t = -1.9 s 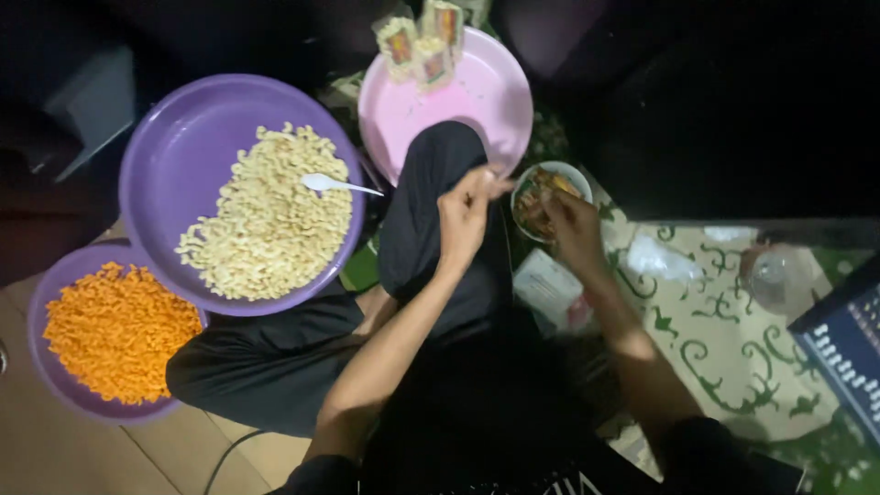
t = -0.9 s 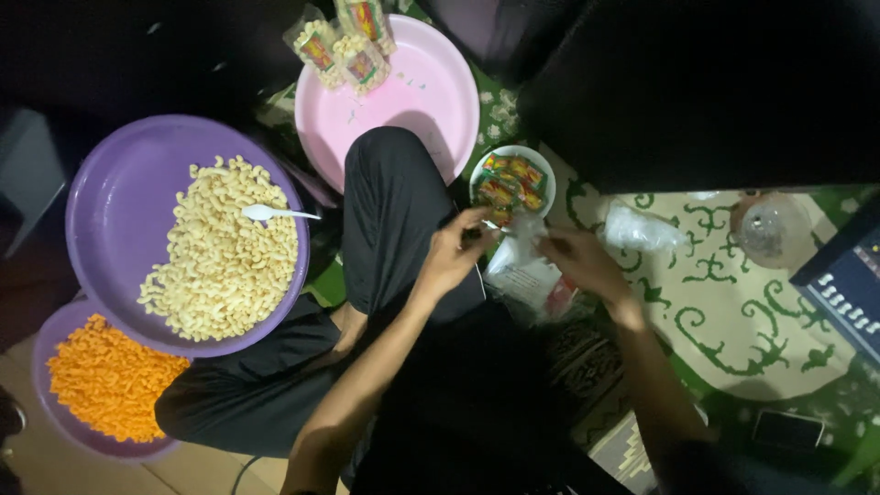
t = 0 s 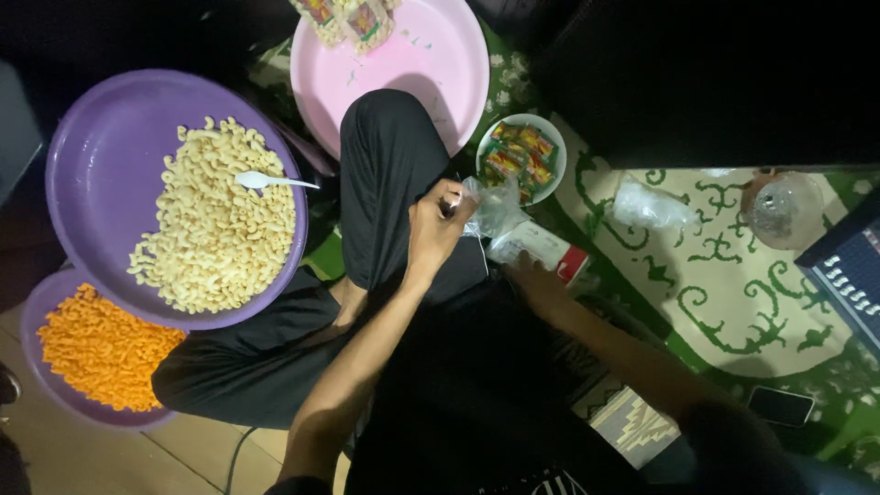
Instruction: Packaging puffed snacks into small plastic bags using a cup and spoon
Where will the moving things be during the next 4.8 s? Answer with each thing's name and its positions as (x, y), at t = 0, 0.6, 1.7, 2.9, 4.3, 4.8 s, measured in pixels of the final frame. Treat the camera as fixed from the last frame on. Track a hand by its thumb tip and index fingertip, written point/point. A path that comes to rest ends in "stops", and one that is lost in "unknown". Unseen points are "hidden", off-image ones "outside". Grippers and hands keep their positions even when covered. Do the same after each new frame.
small clear plastic bag: (492, 208) (470, 191) (392, 228) (187, 285) (163, 317) (176, 284)
left hand: (473, 205)/(468, 197) (450, 191)/(445, 182) (369, 231)/(351, 217) (169, 337)/(157, 336) (158, 334)/(173, 338) (185, 323)/(182, 327)
right hand: (534, 295)/(512, 266) (514, 262)/(526, 212) (393, 240)/(386, 189) (183, 218)/(171, 200) (204, 311)/(183, 307) (215, 270)/(209, 268)

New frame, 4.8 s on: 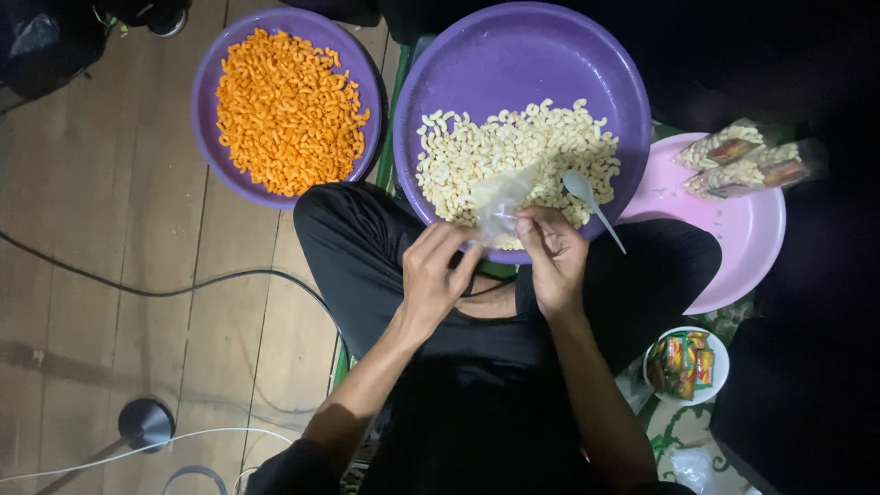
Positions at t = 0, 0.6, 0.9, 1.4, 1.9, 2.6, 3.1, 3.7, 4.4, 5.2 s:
small clear plastic bag: (502, 203) (483, 219) (493, 225) (511, 220) (496, 220) (503, 251) (501, 245) (504, 236) (492, 239) (491, 249)
left hand: (484, 238)/(478, 238) (460, 224)/(471, 246) (493, 264)/(467, 258) (478, 240)/(467, 247) (473, 232)/(480, 228) (497, 273)/(475, 269) (473, 235)/(452, 233) (494, 254)/(477, 234) (486, 243)/(471, 241) (480, 243)/(479, 233)
right hand: (522, 222)/(520, 217) (506, 237)/(508, 229) (496, 244)/(522, 236) (526, 243)/(528, 252) (521, 228)/(517, 220) (507, 253)/(536, 251) (559, 267)/(539, 280) (538, 231)/(546, 232) (510, 242)/(524, 215) (509, 246)/(518, 210)

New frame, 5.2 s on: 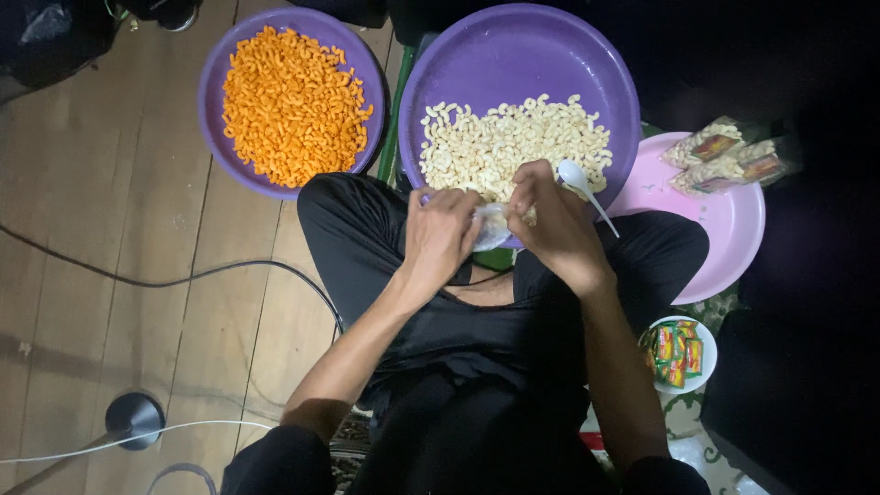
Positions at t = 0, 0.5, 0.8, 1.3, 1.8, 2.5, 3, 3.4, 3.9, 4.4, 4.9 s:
small clear plastic bag: (492, 226) (484, 217) (482, 211) (490, 204) (490, 192) (507, 189) (492, 199) (481, 200) (501, 194) (495, 190) (488, 193)
left hand: (481, 221)/(480, 210) (468, 212)/(458, 213) (467, 209)/(456, 211) (478, 210)/(469, 201) (473, 194)/(479, 185) (483, 214)/(480, 177) (470, 190)/(474, 185) (454, 184)/(455, 175) (492, 224)/(487, 213) (488, 228)/(478, 199) (473, 225)/(463, 190)
right hand: (510, 221)/(518, 187) (509, 219)/(523, 201) (498, 214)/(498, 209) (507, 203)/(507, 188) (513, 188)/(506, 178) (536, 201)/(525, 185) (526, 197)/(513, 189) (510, 203)/(515, 206) (524, 186)/(528, 190) (530, 199)/(528, 195) (516, 226)/(522, 216)

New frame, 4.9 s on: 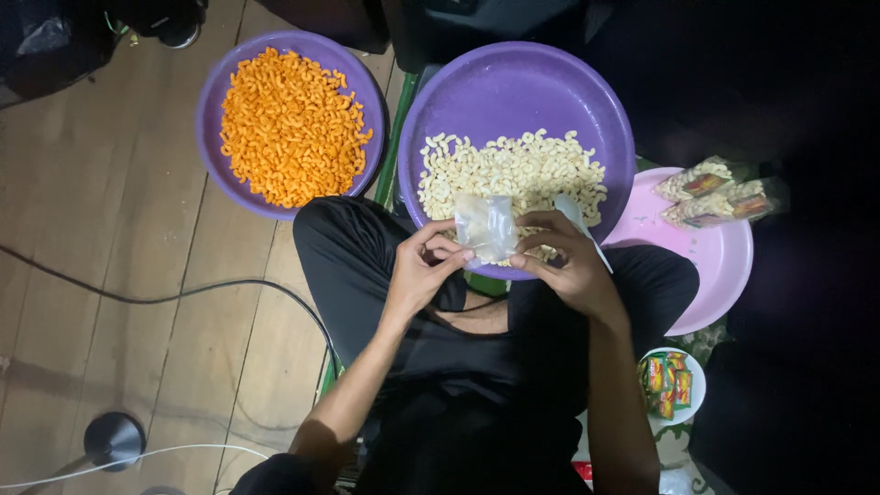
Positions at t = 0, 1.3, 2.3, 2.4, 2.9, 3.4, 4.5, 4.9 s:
small clear plastic bag: (485, 227) (509, 241) (501, 229) (501, 229) (486, 263) (446, 240) (422, 226) (425, 218)
white plastic spoon: (582, 227) (582, 227) (582, 227) (582, 227) (582, 227) (581, 229) (566, 210) (616, 161)
left hand: (470, 257)/(461, 222) (483, 237)/(476, 230) (492, 247)/(483, 218) (497, 265)/(489, 208) (510, 290)/(515, 228) (473, 258)/(465, 215) (452, 238)/(436, 203) (452, 229)/(436, 192)
right hand: (512, 261)/(519, 252) (519, 255)/(524, 246) (514, 236)/(521, 217) (517, 237)/(526, 221) (499, 262)/(499, 255) (584, 257)/(610, 245) (580, 213)/(573, 214) (640, 177)/(632, 179)

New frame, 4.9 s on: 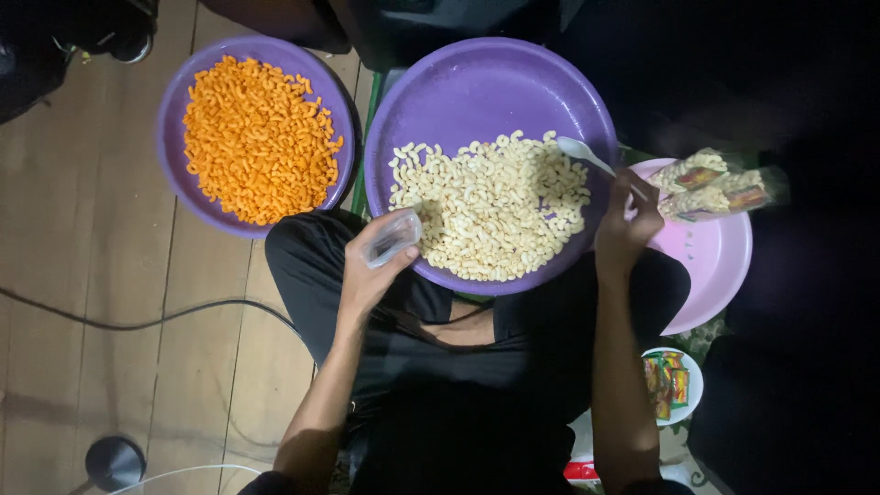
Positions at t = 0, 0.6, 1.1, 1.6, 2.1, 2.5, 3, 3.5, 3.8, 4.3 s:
small clear plastic bag: (393, 239) (400, 241) (398, 253) (395, 262) (418, 251) (423, 248) (418, 251) (412, 257) (437, 266) (436, 281)
white plastic spoon: (597, 162) (552, 213) (574, 232) (569, 226) (566, 217) (576, 215) (564, 211) (574, 215) (538, 240) (471, 295)
left hand: (423, 250)/(404, 210) (430, 254)/(415, 212) (430, 267)/(414, 223) (428, 277)/(413, 232) (445, 269)/(433, 225) (452, 265)/(440, 221) (448, 267)/(436, 223) (441, 277)/(428, 229) (462, 287)/(457, 239) (466, 303)/(460, 258)
right hand: (623, 179)/(615, 180) (572, 224)/(566, 223) (599, 237)/(594, 238) (600, 232)/(589, 231) (594, 225)/(583, 223) (594, 229)/(591, 221) (588, 214)/(579, 211) (603, 223)/(596, 217) (574, 246)/(568, 247) (498, 315)/(492, 312)

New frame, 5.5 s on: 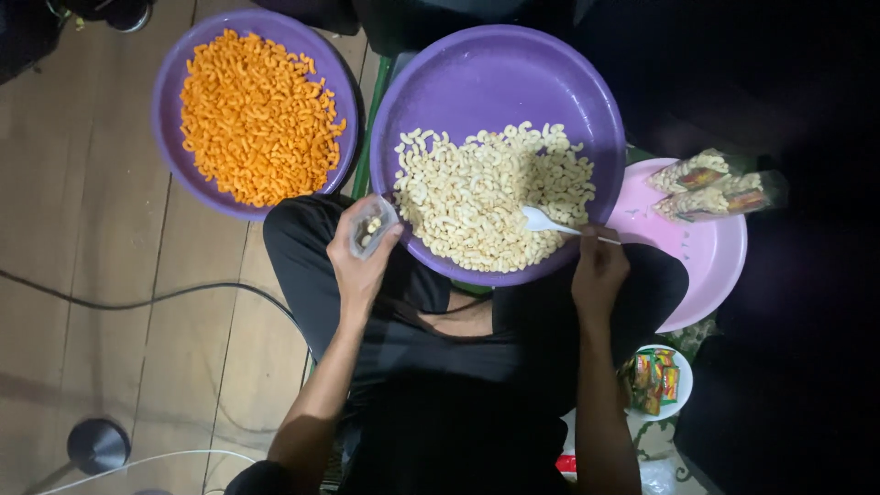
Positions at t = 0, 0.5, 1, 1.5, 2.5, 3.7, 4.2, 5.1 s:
small clear plastic bag: (371, 227) (362, 228) (364, 231) (366, 235) (370, 237) (455, 259) (459, 274) (391, 231)
white plastic spoon: (564, 228) (564, 229) (552, 225) (560, 222) (553, 223) (555, 247) (486, 297) (573, 232)
left hand: (404, 228)/(374, 199) (398, 229)/(367, 199) (402, 234)/(369, 203) (401, 243)/(373, 207) (404, 247)/(378, 212) (478, 288)/(473, 237) (484, 301)/(482, 251) (424, 238)/(400, 205)
right hand: (590, 228)/(583, 231) (593, 231)/(583, 233) (577, 228)/(570, 231) (595, 229)/(587, 227) (584, 226)/(575, 226) (586, 245)/(580, 252) (514, 322)/(507, 312) (604, 238)/(593, 249)

